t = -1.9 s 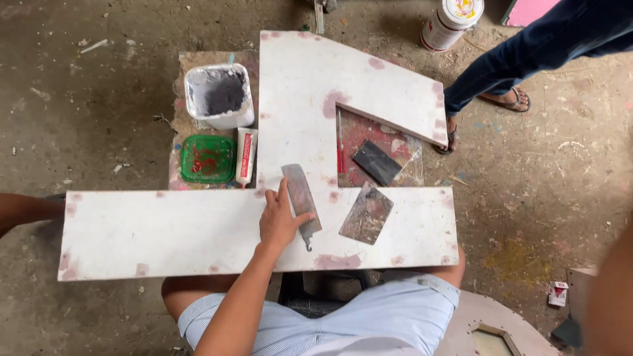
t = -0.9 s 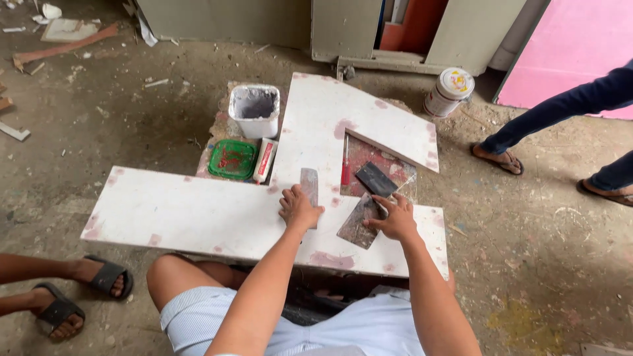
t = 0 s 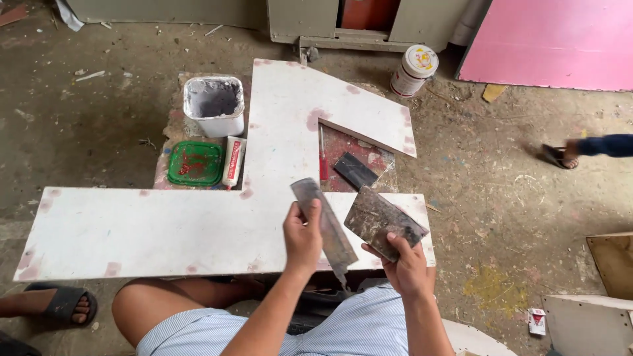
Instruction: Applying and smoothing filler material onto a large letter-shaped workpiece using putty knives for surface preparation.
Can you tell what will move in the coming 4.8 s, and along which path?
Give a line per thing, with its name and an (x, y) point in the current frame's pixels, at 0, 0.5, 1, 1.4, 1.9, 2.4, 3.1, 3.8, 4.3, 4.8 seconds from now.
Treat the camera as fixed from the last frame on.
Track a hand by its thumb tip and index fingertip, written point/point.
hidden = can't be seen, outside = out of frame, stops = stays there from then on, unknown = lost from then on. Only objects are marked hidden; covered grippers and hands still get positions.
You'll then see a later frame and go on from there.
long narrow metal putty blade: (324, 225) (318, 225) (303, 227) (301, 227) (300, 226) (306, 227) (310, 219) (306, 221) (295, 215) (301, 217)
wide rectangular metal scraper: (385, 224) (361, 233) (351, 244) (361, 230) (354, 249) (347, 238) (344, 252) (342, 262) (342, 247) (363, 252)
left hand: (318, 203)/(319, 215) (316, 211)/(310, 235) (305, 213)/(297, 232) (292, 212)/(293, 232) (297, 212)/(292, 234) (306, 209)/(301, 231) (312, 202)/(303, 225) (309, 198)/(304, 220) (288, 192)/(288, 216) (293, 189)/(294, 212)
right hand: (391, 238)/(396, 230) (353, 249)/(357, 223) (343, 257)/(340, 234) (355, 249)/(355, 217) (346, 255)/(337, 242) (334, 249)/(329, 225) (331, 261)/(330, 253) (338, 269)/(328, 254) (356, 244)/(349, 222) (373, 240)/(355, 224)

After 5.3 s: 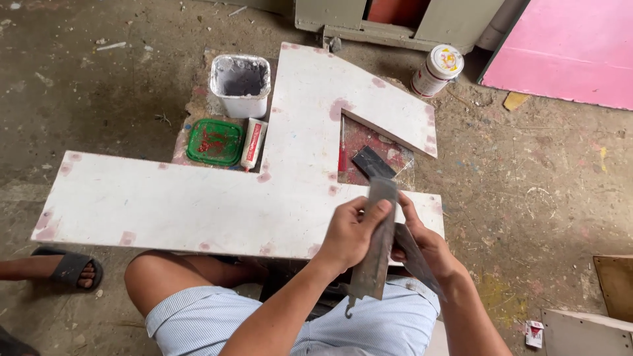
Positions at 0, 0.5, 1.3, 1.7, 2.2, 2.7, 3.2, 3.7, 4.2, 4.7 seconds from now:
long narrow metal putty blade: (375, 239) (391, 251) (307, 195) (309, 198) (333, 209) (349, 232) (319, 246) (325, 250) (308, 214) (326, 251)
wide rectangular metal scraper: (415, 259) (406, 245) (394, 251) (381, 229) (383, 228) (384, 227) (382, 197) (356, 218) (355, 272) (422, 198)
left hand: (395, 202)/(379, 230) (393, 215)/(385, 242) (286, 190)/(284, 185) (314, 211)/(280, 201) (348, 233)/(324, 209) (350, 249)/(345, 222) (325, 224)/(330, 241) (342, 228)/(340, 246) (296, 192)/(310, 207) (335, 229)/(312, 250)
right hand: (402, 225)/(390, 189) (421, 196)/(388, 173) (400, 241)/(398, 211) (383, 229)/(391, 211) (377, 226)/(385, 217) (378, 223)/(388, 210) (383, 194)/(390, 188) (344, 216)/(357, 209) (353, 267)/(354, 248) (426, 200)/(432, 196)

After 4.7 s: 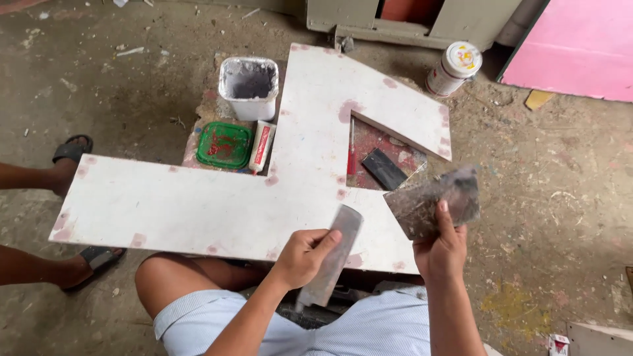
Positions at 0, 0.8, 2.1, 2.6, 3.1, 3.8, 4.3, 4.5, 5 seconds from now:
long narrow metal putty blade: (331, 257) (354, 224) (394, 216) (420, 243) (239, 239) (295, 245) (350, 244) (318, 278) (396, 225)
wide rectangular metal scraper: (433, 203) (398, 276) (573, 306) (478, 301) (347, 328) (353, 297) (391, 255) (404, 259) (441, 269)
left hand: (340, 235)/(316, 256) (339, 202)/(339, 221) (393, 195)/(383, 211) (428, 229)/(422, 233) (235, 219)/(234, 231) (281, 251)/(274, 259) (242, 242)/(246, 256) (307, 263)/(308, 244) (313, 288)/(313, 258)
right hand: (438, 205)/(445, 201) (401, 272)/(408, 283) (589, 268)/outside (459, 240)/(447, 233) (317, 304)/(305, 291) (335, 258)/(311, 256) (386, 230)/(374, 257) (349, 252)/(349, 276) (441, 222)/(425, 248)

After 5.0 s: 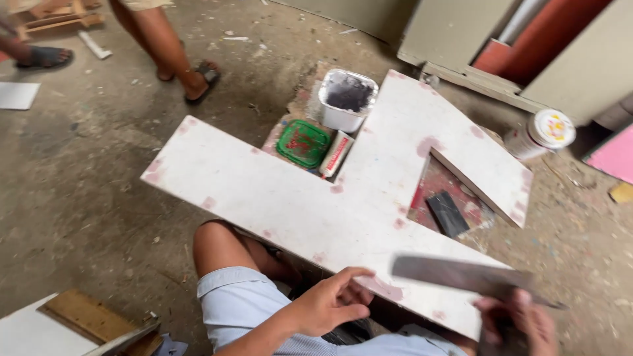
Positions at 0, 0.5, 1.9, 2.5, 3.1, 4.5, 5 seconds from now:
long narrow metal putty blade: (463, 276) (388, 253) (377, 262) (381, 278) (393, 263) (400, 252) (380, 232)
wide rectangular metal scraper: (504, 338) (425, 350) (452, 245) (445, 248) (464, 264) (464, 259) (440, 277)
left hand: (367, 308)/(371, 279) (368, 245)/(371, 245) (392, 250)/(391, 263) (401, 255)/(414, 257) (395, 237)/(395, 242) (394, 229)/(395, 228) (366, 209)/(367, 214)
right hand: (518, 290)/(490, 310) (408, 295)/(400, 303) (465, 229)/(470, 223) (441, 234)/(453, 228) (452, 252)/(460, 239) (457, 254)/(454, 251) (468, 280)/(454, 255)

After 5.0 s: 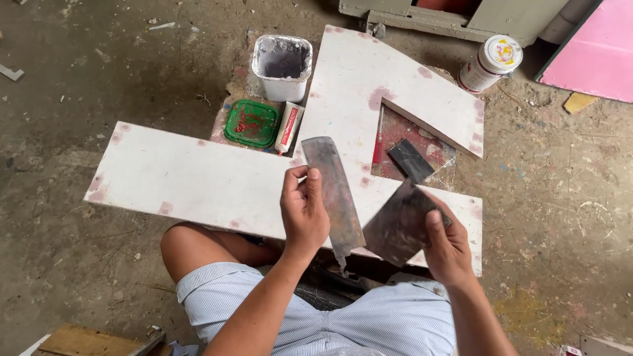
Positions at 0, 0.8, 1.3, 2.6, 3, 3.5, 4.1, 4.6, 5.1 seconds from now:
long narrow metal putty blade: (333, 194) (213, 219) (318, 259) (296, 187) (324, 182) (278, 43) (272, 48) (268, 46) (267, 50)
wide rectangular metal scraper: (404, 223) (379, 323) (344, 251) (358, 274) (370, 239) (317, 95) (298, 90) (298, 84) (301, 83)
left hand: (314, 175)/(317, 180) (191, 200)/(224, 220) (320, 228)/(328, 220) (286, 178)/(287, 179) (219, 149)/(237, 155) (255, 149)/(245, 147) stops
right hand: (429, 220)/(414, 199) (341, 283)/(335, 295) (351, 228)/(355, 246) (338, 224)/(323, 220) (363, 188)/(347, 195) (303, 46)/(302, 49) (281, 50)/(282, 52) (277, 48)/(278, 49) (279, 47)/(278, 47)

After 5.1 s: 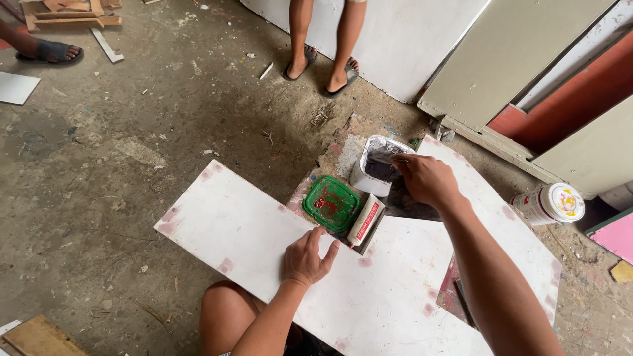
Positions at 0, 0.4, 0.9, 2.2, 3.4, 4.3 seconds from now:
long narrow metal putty blade: (386, 159) (416, 155) (442, 167) outside outside outside
wide rectangular metal scraper: (408, 201) (455, 214) (482, 243) outside outside outside
left hand: (338, 243)/(324, 232) (337, 242)/(324, 232) (334, 243)/(323, 232) (424, 351)/(457, 351) outside outside
right hand: (401, 164)/(395, 159) (445, 165)/(438, 162) (480, 186)/(458, 184) outside outside outside

